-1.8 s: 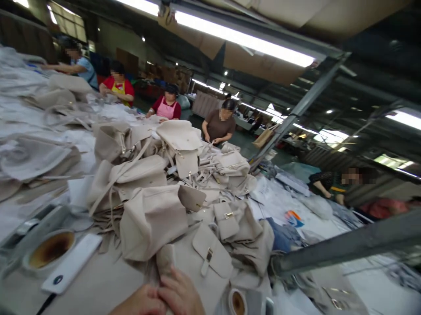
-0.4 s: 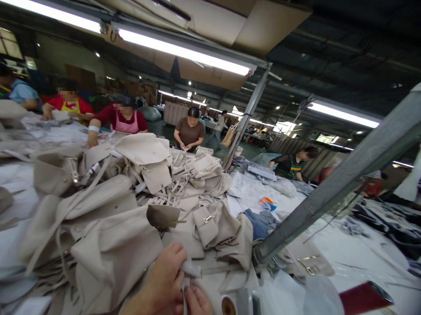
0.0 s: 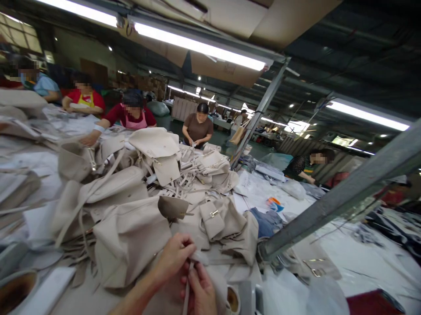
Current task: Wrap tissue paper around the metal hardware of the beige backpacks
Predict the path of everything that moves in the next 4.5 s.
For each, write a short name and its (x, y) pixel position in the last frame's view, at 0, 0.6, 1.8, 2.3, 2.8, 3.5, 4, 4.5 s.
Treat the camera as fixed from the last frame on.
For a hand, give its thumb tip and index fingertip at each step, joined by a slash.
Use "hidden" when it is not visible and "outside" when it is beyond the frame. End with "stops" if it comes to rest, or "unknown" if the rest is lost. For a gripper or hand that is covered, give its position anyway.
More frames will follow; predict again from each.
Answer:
beige backpack with gold clasp: (184, 287) (185, 295) (184, 301) (183, 289) (182, 279) (182, 298) (181, 303) (185, 286)
left hand: (193, 247)/(194, 251) (193, 272)/(199, 276) (199, 284)/(195, 278) unknown
right hand: (191, 268)/(191, 259) (197, 279)/(192, 282) (200, 285)/(197, 282) unknown

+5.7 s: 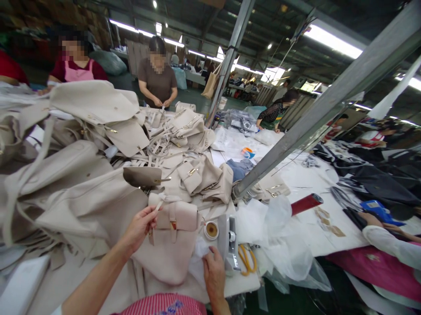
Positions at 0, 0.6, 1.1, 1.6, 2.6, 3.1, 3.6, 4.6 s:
beige backpack with gold clasp: (168, 241) (166, 243) (167, 243) (166, 244) (153, 253) (156, 258) (162, 246) (161, 251)
white tissue paper sheet: (199, 260) (199, 260) (199, 260) (207, 259) (156, 244) (155, 239) (161, 248) (164, 256)
left hand: (161, 212)/(161, 211) (160, 213)/(160, 212) (161, 213)/(161, 213) (162, 216)/(158, 222) (151, 229)/(149, 233) (157, 223)/(153, 228) (158, 217)/(156, 221) (163, 223)/(161, 228)
right hand: (208, 259)/(203, 261) (211, 258)/(209, 250) (208, 257)/(214, 251) (221, 246)/(220, 247) (173, 223)/(165, 225) (175, 217)/(163, 220) (175, 251)/(175, 253) (176, 249)/(183, 253)

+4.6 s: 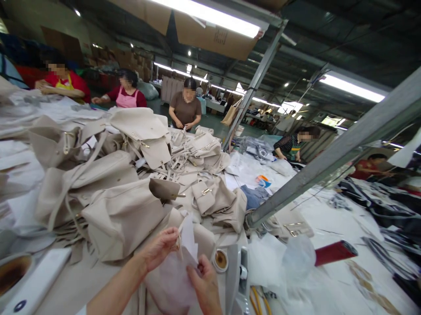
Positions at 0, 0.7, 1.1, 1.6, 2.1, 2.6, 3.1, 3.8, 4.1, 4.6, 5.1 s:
beige backpack with gold clasp: (176, 262) (171, 267) (173, 266) (178, 266) (176, 268) (171, 273) (172, 270) (171, 269) (170, 269) (178, 259) (185, 261)
white tissue paper sheet: (181, 267) (181, 287) (181, 294) (211, 296) hidden hidden hidden hidden hidden hidden (212, 292)
small torn tissue piece: hidden (184, 238) (181, 239) (175, 241) (185, 247) (182, 253) (187, 260) (185, 255) (182, 247) (206, 299) hidden
left hand: (182, 234)/(178, 239) (189, 234)/(182, 242) (185, 235)/(178, 241) (181, 233)/(176, 236) (184, 239)/(176, 246) (180, 242)/(177, 244) (176, 233)/(171, 236) (180, 234)/(175, 242) (180, 236)/(175, 244) (177, 231)/(173, 239) (184, 232)/(178, 240)
right hand: (188, 267)/(194, 273) (189, 282)/(186, 283) (188, 285)/(180, 286) (220, 293)/(218, 297) (206, 260)/(201, 244) (198, 246)/(189, 240) (194, 255)/(191, 255) (187, 244)/(182, 243) (184, 242)/(178, 240) (216, 299)/(213, 307) unknown

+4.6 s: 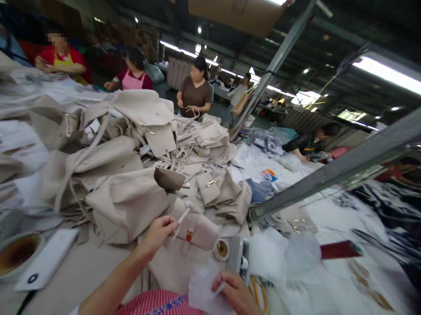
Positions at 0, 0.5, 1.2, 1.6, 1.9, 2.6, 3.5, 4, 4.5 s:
beige backpack with gold clasp: (181, 249) (188, 252) (181, 255) (171, 252) (173, 250) (174, 242) (178, 234) (184, 232) (184, 233)
white tissue paper sheet: hidden (215, 285) (212, 289) (184, 250) (187, 250) (182, 230) (188, 224) (195, 230) (197, 229)
left hand: (181, 223)/(176, 230) (188, 224)/(182, 231) (185, 227)/(180, 235) (181, 228)/(175, 236) (176, 222)/(171, 228) (182, 226)/(177, 232) (180, 219)/(176, 225) (190, 207)/(188, 220) (200, 218)/(193, 221)

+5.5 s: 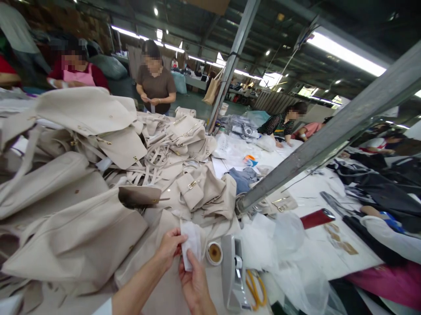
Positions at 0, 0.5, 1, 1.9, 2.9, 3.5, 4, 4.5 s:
beige backpack with gold clasp: (164, 267) (160, 261) (155, 268) (152, 283) (162, 297) (162, 297) (161, 297) (153, 298)
white tissue paper sheet: (191, 243) (178, 251) (168, 258) (162, 272) (158, 287) (162, 276) (167, 266) (166, 271)
piece of clear tape: hidden hidden hidden hidden (241, 273) (219, 282) (198, 291) (165, 267)
left hand: (189, 237)/(185, 236) (178, 228)/(179, 239) (176, 237)/(173, 244) (163, 259)/(162, 268) (168, 270)/(165, 274) (169, 266)/(167, 269) (163, 270)/(167, 274) (161, 277)/(167, 276)
right hand: (189, 249)/(190, 247) (177, 263)/(177, 245) (172, 238)/(175, 237) (160, 257)/(162, 258) (233, 265)/(226, 271) unknown

